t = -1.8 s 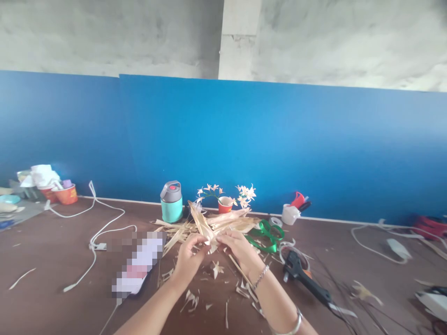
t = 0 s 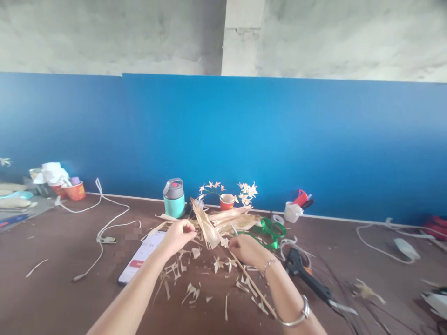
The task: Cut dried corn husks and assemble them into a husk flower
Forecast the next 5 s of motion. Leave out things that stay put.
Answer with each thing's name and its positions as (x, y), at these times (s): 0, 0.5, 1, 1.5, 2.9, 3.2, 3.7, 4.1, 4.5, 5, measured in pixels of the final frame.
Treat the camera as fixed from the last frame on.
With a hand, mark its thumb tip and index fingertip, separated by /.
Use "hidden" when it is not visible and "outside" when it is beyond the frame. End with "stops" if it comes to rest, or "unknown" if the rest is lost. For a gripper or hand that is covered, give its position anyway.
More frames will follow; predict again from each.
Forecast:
large dried corn husk: (207, 226) (207, 226) (207, 226) (207, 226) (208, 206) (204, 208) (183, 218) (186, 217) (200, 220) (204, 220)
black-handled scissors: (243, 252) (243, 252) (243, 252) (243, 252) (243, 252) (243, 252) (240, 241) (243, 232) (228, 229) (225, 240)
small cut husk petal piece: (196, 252) (196, 252) (192, 242) (214, 257) (214, 257) (214, 257) (214, 257) (214, 257) (214, 257) hidden
left hand: (194, 232)/(193, 234) (176, 247)/(184, 247) (186, 239)/(191, 239) (210, 247)/(211, 247) (210, 226)/(206, 225) (212, 224)/(211, 222) (201, 227)/(199, 228) (203, 228)/(200, 223) (209, 238)/(210, 228) (218, 240)/(218, 235)
right hand: (235, 252)/(232, 257) (238, 251)/(235, 258) (237, 249)/(236, 258) (237, 246)/(234, 253) (223, 227)/(221, 230) (227, 228)/(226, 236) (247, 251)/(242, 247) (241, 241)/(242, 240) (218, 236)/(222, 228) (223, 248)/(220, 238)

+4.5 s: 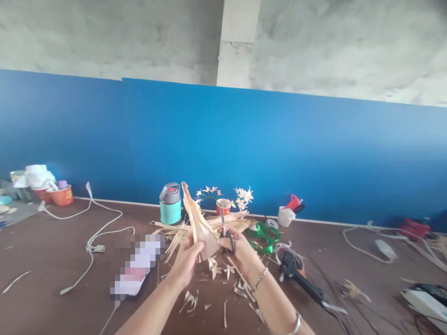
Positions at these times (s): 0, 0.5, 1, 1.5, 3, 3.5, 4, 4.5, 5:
large dried corn husk: (198, 225) (201, 224) (205, 225) (209, 223) (199, 228) (200, 228) (198, 227) (177, 223) (180, 223)
black-handled scissors: (226, 234) (222, 244) (227, 247) (228, 243) (242, 238) (227, 248) (229, 247) (212, 262) (211, 262)
left hand: (207, 243)/(207, 233) (215, 245)/(215, 240) (218, 248)/(218, 244) (224, 254)/(222, 247) (211, 245)/(211, 242) (217, 249)/(217, 247) (214, 245)/(214, 245) (198, 230)/(194, 226) (200, 233)/(197, 231)
right hand: (216, 240)/(219, 233) (220, 253)/(217, 243) (221, 255)/(221, 245) (218, 252)/(223, 244) (231, 243)/(237, 234) (215, 256)/(221, 246) (216, 252)/(222, 244) (203, 269)/(205, 266) (200, 270)/(206, 265)

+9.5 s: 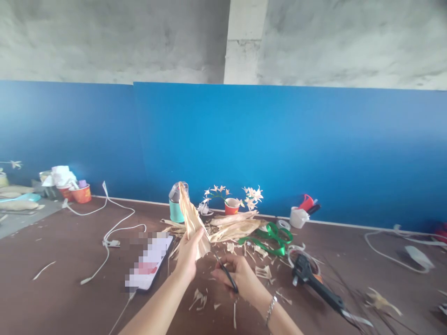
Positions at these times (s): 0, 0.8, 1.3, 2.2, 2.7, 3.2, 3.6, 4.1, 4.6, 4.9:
large dried corn husk: (193, 221) (194, 219) (192, 218) (190, 219) (190, 219) (190, 220) (190, 222) (189, 223) (188, 226) (186, 228)
right hand: (211, 273)/(217, 272) (214, 275)/(219, 275) (216, 279)/(221, 275) (213, 283)/(219, 277) (214, 282)/(220, 278) (216, 283)/(219, 278) (215, 281)/(219, 277) (214, 281)/(219, 277) (211, 279)/(216, 275) (211, 277)/(214, 275)

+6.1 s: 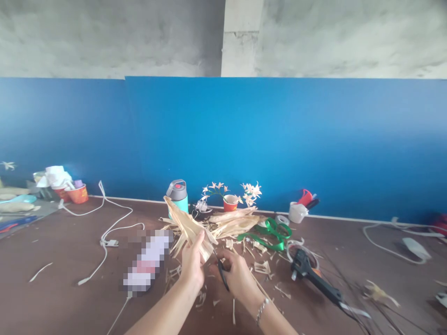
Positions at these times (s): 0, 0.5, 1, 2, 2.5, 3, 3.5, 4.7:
large dried corn husk: (190, 228) (186, 218) (190, 218) (195, 219) (187, 218) (185, 223) (183, 225) (187, 226)
right hand: (213, 269)/(213, 267) (217, 274)/(221, 273) (221, 273)/(223, 272) (221, 274)/(223, 273) (220, 273)/(223, 272) (213, 274)/(219, 272) (210, 270)/(215, 270) (210, 268)/(217, 268)

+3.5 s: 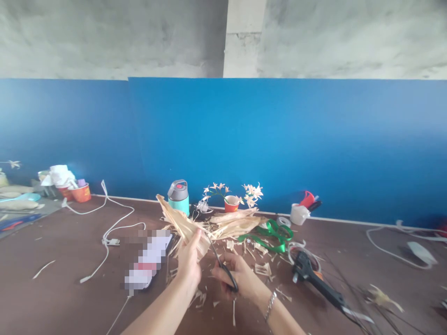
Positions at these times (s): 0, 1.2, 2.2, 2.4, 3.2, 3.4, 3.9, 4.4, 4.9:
large dried corn husk: (184, 225) (188, 226) (193, 222) (195, 221) (193, 222) (192, 221) (191, 223) (193, 222) (197, 222)
right hand: (210, 271)/(216, 271) (211, 269)/(218, 269) (217, 275)/(221, 273) (218, 276)/(222, 273) (216, 275)/(221, 273) (217, 275)/(221, 272) (216, 273)/(221, 271) (217, 274)/(223, 272) (223, 277)/(225, 275)

